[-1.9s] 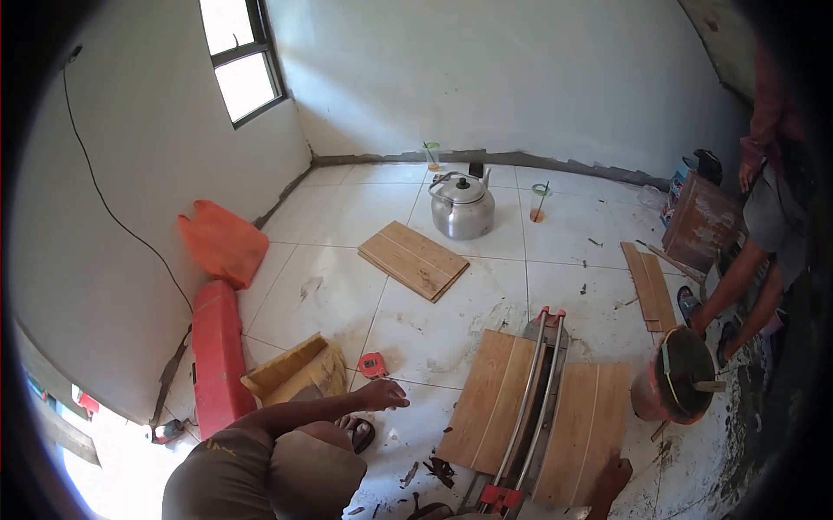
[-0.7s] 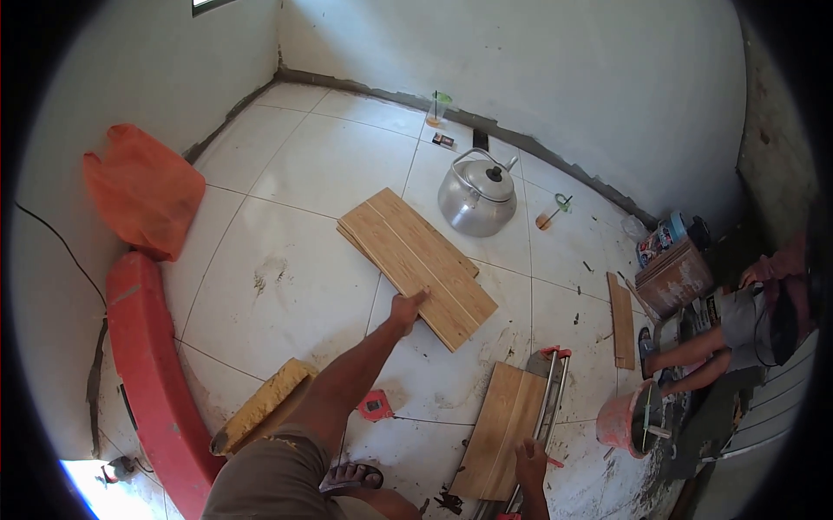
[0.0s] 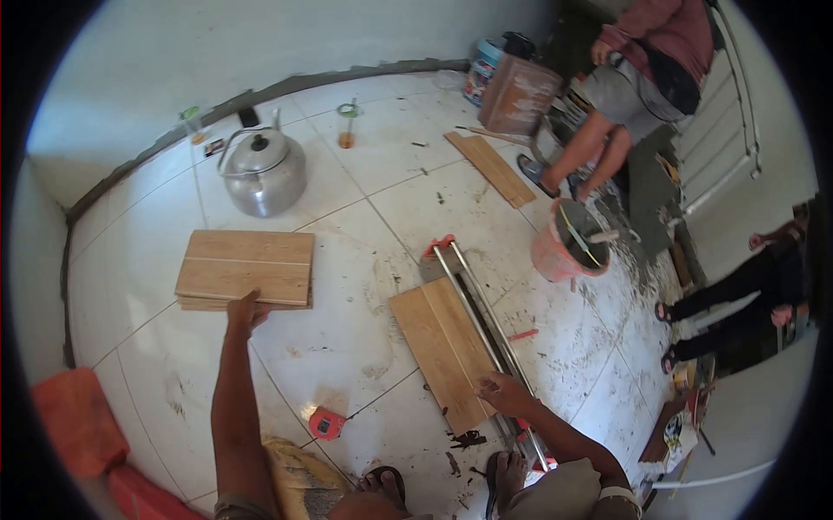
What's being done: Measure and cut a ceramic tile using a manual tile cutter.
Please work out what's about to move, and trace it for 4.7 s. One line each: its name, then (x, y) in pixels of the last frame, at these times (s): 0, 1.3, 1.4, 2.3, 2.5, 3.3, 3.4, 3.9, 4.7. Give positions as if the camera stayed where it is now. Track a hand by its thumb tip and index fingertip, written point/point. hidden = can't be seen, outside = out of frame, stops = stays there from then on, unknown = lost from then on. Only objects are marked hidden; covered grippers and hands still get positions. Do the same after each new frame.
wood-look half tile with dark spot: (445, 351) (365, 362) (350, 362) (206, 392) stops
left hand: (253, 291)/(255, 299) (326, 342)/(326, 360) (310, 341)/(311, 359) (196, 414)/(178, 412) (198, 417)/(180, 416) (286, 299)/(276, 277) (329, 290)/(320, 265) (468, 324)/(467, 307) (415, 369)/(401, 354)
right hand: (474, 393)/(481, 383) (569, 420)/(567, 414) (560, 418)/(559, 411) (541, 407)/(542, 401) (537, 405)/(538, 400) (615, 466)/(616, 464) (632, 511)/(636, 513) outside outside

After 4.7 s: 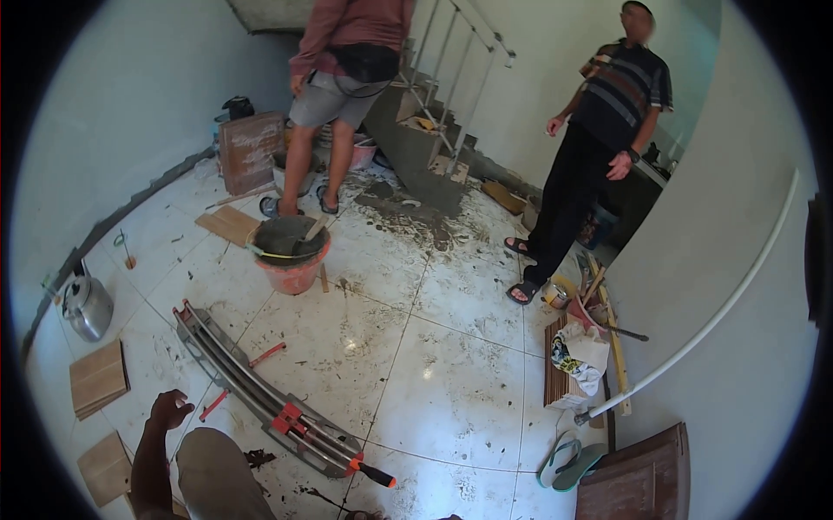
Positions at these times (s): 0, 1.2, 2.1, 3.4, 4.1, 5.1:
large square wood-look tile: hidden (110, 393) (166, 421) (188, 441) (178, 437) (178, 437)
red tape measure: (161, 472) (161, 472) (161, 472) (144, 492) (188, 469) (146, 482)
left hand: (190, 410)/(182, 402) (96, 394)/(124, 391) (157, 473)/(167, 456) (157, 494)/(140, 487) (184, 457)/(184, 453) (152, 477)/(148, 482)
right hand: (686, 465)/(697, 455) (176, 397)/(154, 385) (201, 456)/(183, 451) (232, 499)/(216, 493) (202, 477)/(194, 464) (227, 426)/(227, 414)

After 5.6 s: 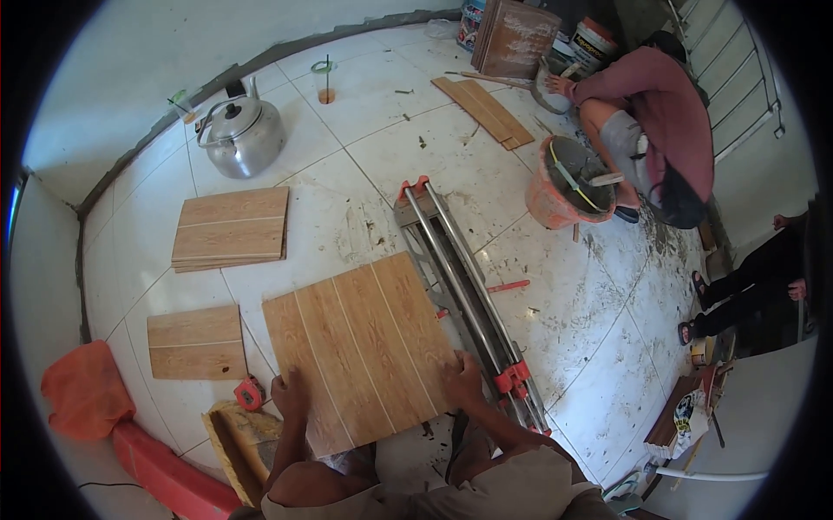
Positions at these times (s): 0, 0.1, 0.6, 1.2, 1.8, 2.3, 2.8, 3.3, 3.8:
large square wood-look tile: (361, 348) (359, 351) (378, 333) (408, 311) (446, 291) (454, 285) stops
left hand: (291, 370)/(293, 379) (290, 374)/(292, 383) (296, 344)/(301, 359) (330, 333)/(336, 348) (377, 323)/(374, 338) (390, 322)/(384, 329) stops
right hand: (442, 366)/(455, 354) (444, 366)/(456, 355) (446, 371)/(470, 349) (499, 316)/(499, 321) (518, 304)/(528, 310) (525, 300)/(533, 306) stops

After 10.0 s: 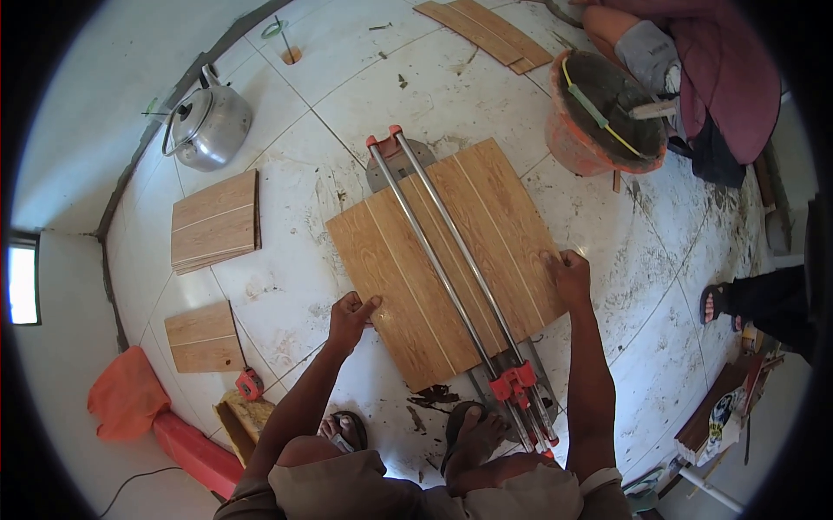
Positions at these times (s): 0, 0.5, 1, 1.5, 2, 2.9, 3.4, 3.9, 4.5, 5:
left hand: (379, 298)/(374, 305) (372, 294)/(367, 302) (371, 295)/(366, 302) (376, 297)/(371, 300) (401, 352)/(401, 352) (405, 350)/(404, 349) (407, 349)/(406, 350) (410, 352)/(409, 348) stops
right hand: (545, 255)/(553, 263) (540, 251)/(550, 265) (553, 263)/(567, 260) (568, 434)/(557, 445) (551, 445)/(540, 458) (537, 431)/(539, 428) stops

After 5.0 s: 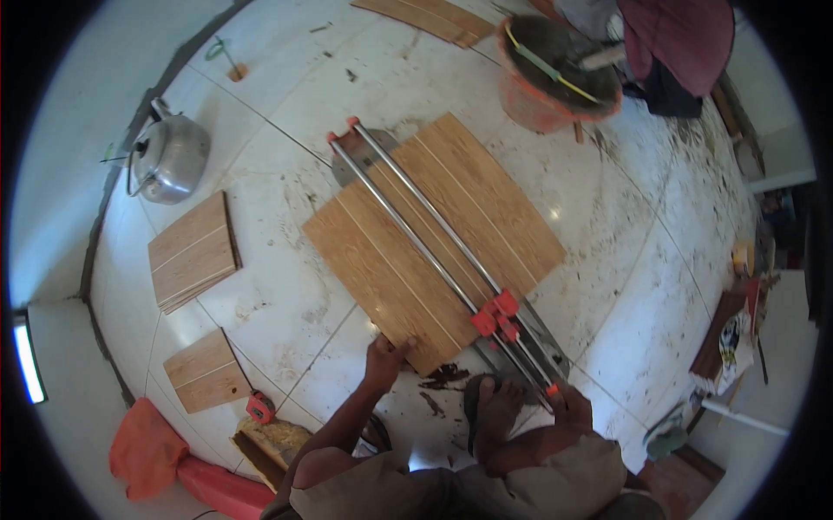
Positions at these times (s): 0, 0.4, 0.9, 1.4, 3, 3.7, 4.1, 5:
right hand: (555, 396)/(554, 384) (554, 397)/(553, 382) (562, 409)/(566, 398) (568, 292)/(565, 301) (529, 273)/(530, 284) (529, 271)/(533, 283) (531, 275)/(532, 284) (493, 319)/(505, 251)

